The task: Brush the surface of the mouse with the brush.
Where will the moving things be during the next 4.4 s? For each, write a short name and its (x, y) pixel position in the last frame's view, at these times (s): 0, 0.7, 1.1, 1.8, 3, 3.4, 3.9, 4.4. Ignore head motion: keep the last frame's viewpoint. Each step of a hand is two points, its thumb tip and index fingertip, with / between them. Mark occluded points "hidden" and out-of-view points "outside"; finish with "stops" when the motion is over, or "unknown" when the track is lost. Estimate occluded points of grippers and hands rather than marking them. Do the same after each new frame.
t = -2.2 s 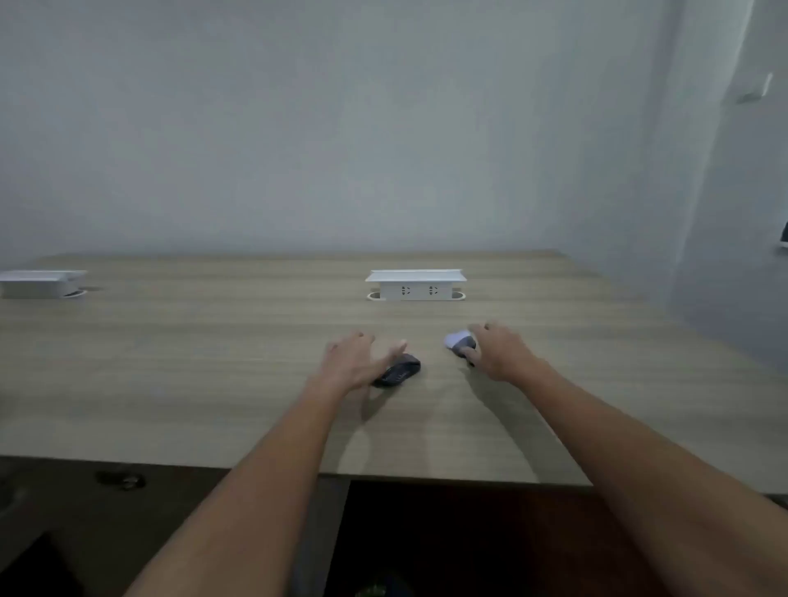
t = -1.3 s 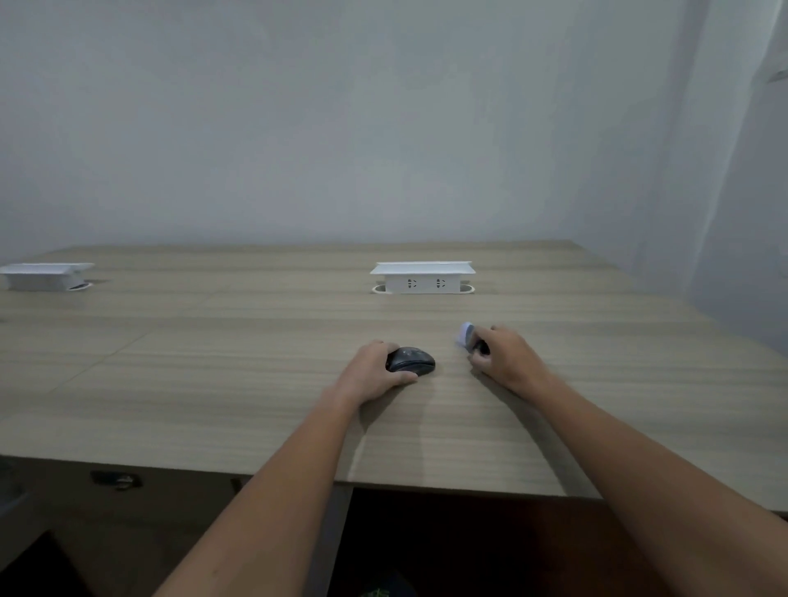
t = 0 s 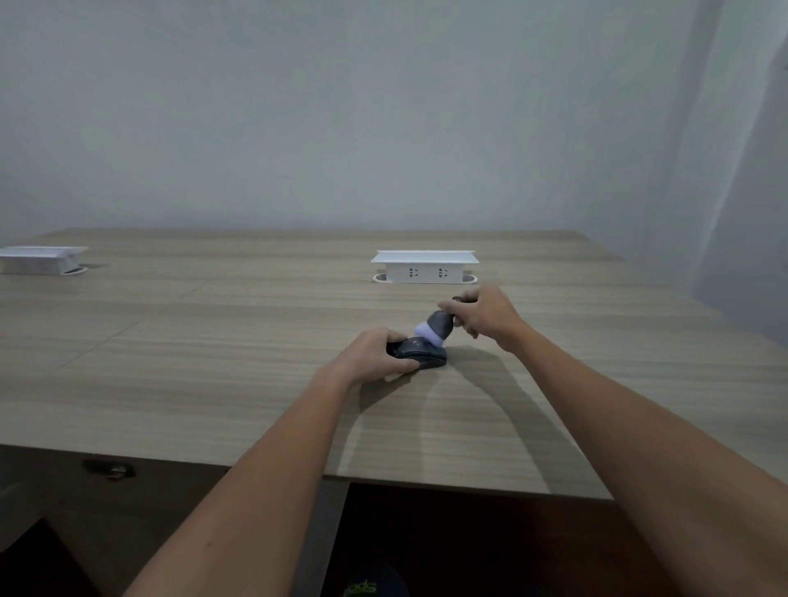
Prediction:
dark-handled brush with pale bristles: (441, 324) (461, 328) (443, 327) (464, 333) (461, 325) (451, 336) (448, 330) (458, 327)
right hand: (446, 308)/(456, 322) (455, 310)/(468, 324) (446, 313)/(465, 329) (455, 317)/(472, 329) (456, 316)/(471, 325) (450, 321)/(463, 333) (448, 317)/(463, 329) (453, 318)/(462, 325)

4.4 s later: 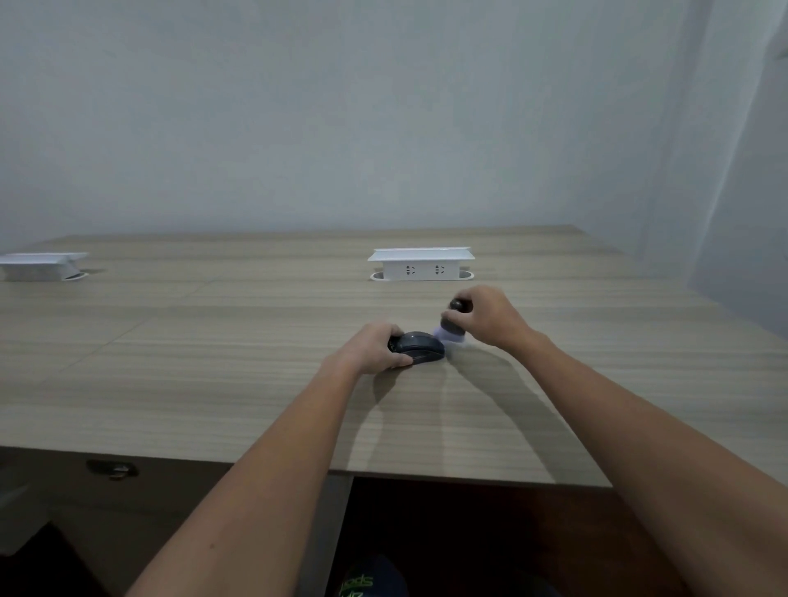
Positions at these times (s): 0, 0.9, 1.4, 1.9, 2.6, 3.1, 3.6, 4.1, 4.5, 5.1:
dark-handled brush with pale bristles: (453, 322) (452, 321) (450, 323) (436, 321) (422, 318) (433, 316) (444, 323) (440, 324) (446, 323) (450, 320)
left hand: (409, 361)/(405, 351) (413, 363)/(406, 350) (410, 364)/(411, 353) (413, 366)/(409, 350) (414, 366)/(408, 346) (414, 366)/(409, 351) (419, 364)/(409, 351) (422, 366)/(407, 350) (425, 366)/(406, 354) (409, 365)/(400, 335)
right hand: (448, 313)/(457, 320) (452, 310)/(467, 324) (444, 310)/(453, 321) (428, 310)/(444, 314) (415, 308)/(436, 313) (427, 307)/(444, 309) (435, 311)/(454, 321) (435, 314)/(447, 321) (442, 311)/(455, 318) (447, 305)/(469, 320)

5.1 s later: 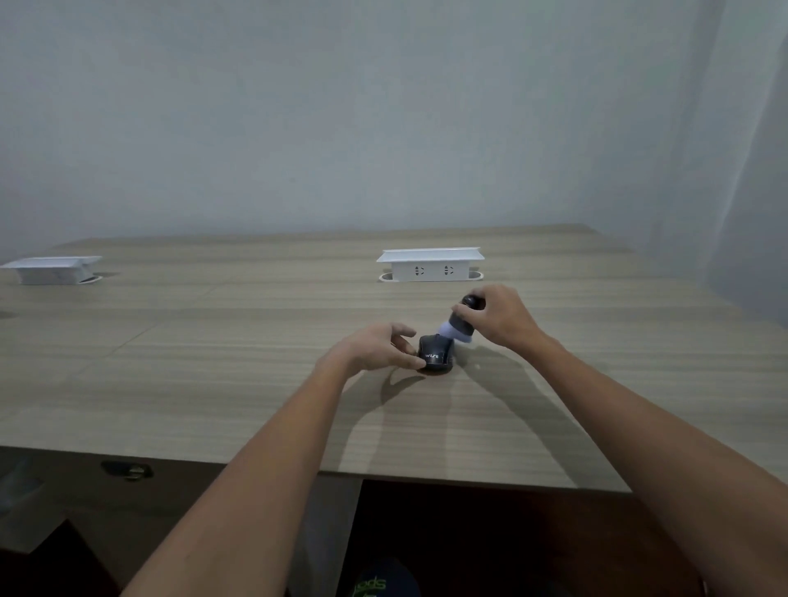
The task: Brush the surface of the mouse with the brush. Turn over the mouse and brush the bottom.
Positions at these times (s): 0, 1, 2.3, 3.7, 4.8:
dark-handled brush with pale bristles: (462, 321) (469, 327) (463, 340) (460, 341) (476, 333)
left hand: (421, 367)/(411, 337) (430, 357)/(432, 334) (417, 355)/(433, 336) (417, 355)/(432, 337) (430, 354)/(428, 334)
right hand: (458, 306)/(481, 321) (469, 317)/(472, 323) (461, 332)/(462, 333) (459, 327)/(464, 332) (474, 316)/(491, 332)

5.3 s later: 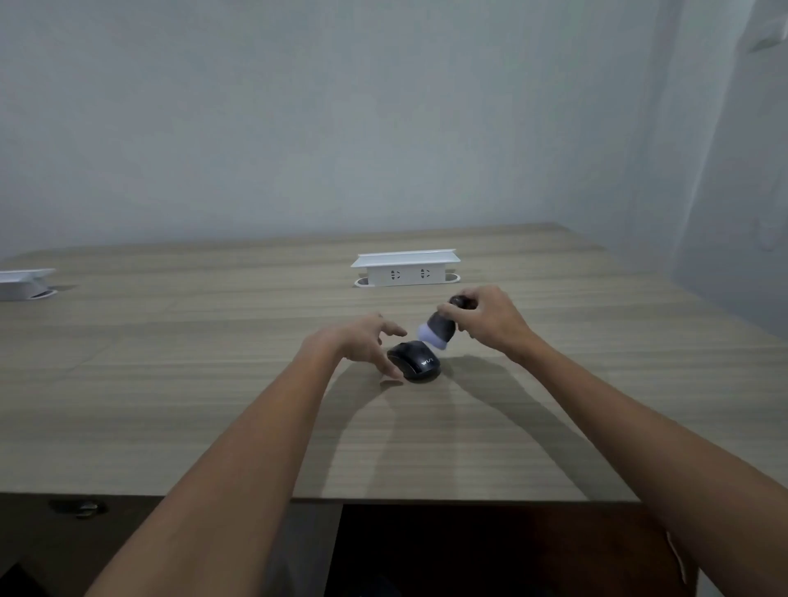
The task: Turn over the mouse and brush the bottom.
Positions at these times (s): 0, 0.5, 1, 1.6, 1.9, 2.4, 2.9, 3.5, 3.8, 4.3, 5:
dark-handled brush with pale bristles: (442, 324) (457, 338) (445, 344) (451, 342) (453, 343) (445, 333) (450, 327) (455, 341) (449, 344) (458, 345) (443, 351)
left hand: (400, 376)/(404, 334) (407, 376)/(416, 338) (408, 375)/(412, 345) (415, 380)/(406, 349) (418, 380)/(403, 349) (422, 378)/(405, 352) (424, 373)/(405, 353) (404, 346)/(416, 342) stops
right hand: (444, 308)/(462, 324) (451, 322)/(464, 333) (443, 325)/(451, 335) (449, 326)/(459, 336) (451, 328)/(461, 339) (450, 321)/(454, 332) (449, 316)/(451, 327) (455, 331)/(454, 334) (448, 333)/(446, 334) (450, 337)/(450, 339) (435, 339)/(435, 342)

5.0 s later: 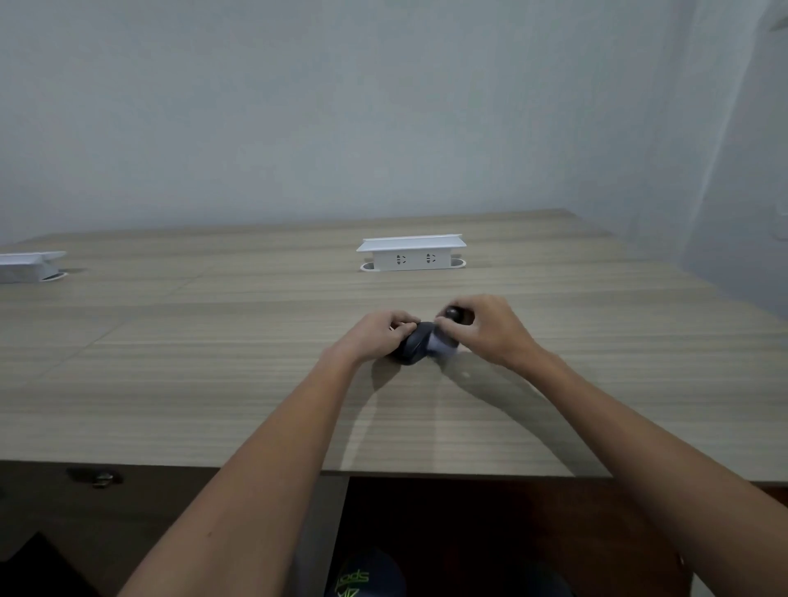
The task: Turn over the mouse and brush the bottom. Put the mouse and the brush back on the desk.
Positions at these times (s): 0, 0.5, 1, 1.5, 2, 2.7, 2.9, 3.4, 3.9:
black computer mouse: (412, 343) (416, 343) (409, 344) (416, 344) (417, 344) (428, 342) (428, 344) (429, 338) (424, 338)
dark-handled brush with pale bristles: (448, 332) (455, 320) (439, 343) (462, 321) (480, 311) (478, 325) (477, 326) stops
left hand: (411, 326)/(418, 325) (409, 326)/(418, 325) (409, 326)/(417, 325) (409, 328)/(419, 326) (417, 326)/(420, 321) (429, 347)/(440, 325) (431, 347)/(440, 320) (456, 328)/(426, 337) (433, 345)/(427, 326)
right hand: (441, 320)/(440, 323) (449, 309)/(452, 314) (435, 329)/(439, 334) (457, 307)/(458, 311) (476, 303)/(478, 307) (488, 333)/(478, 317) (485, 336)/(477, 318) (478, 332)/(479, 323) (489, 328)/(488, 315)

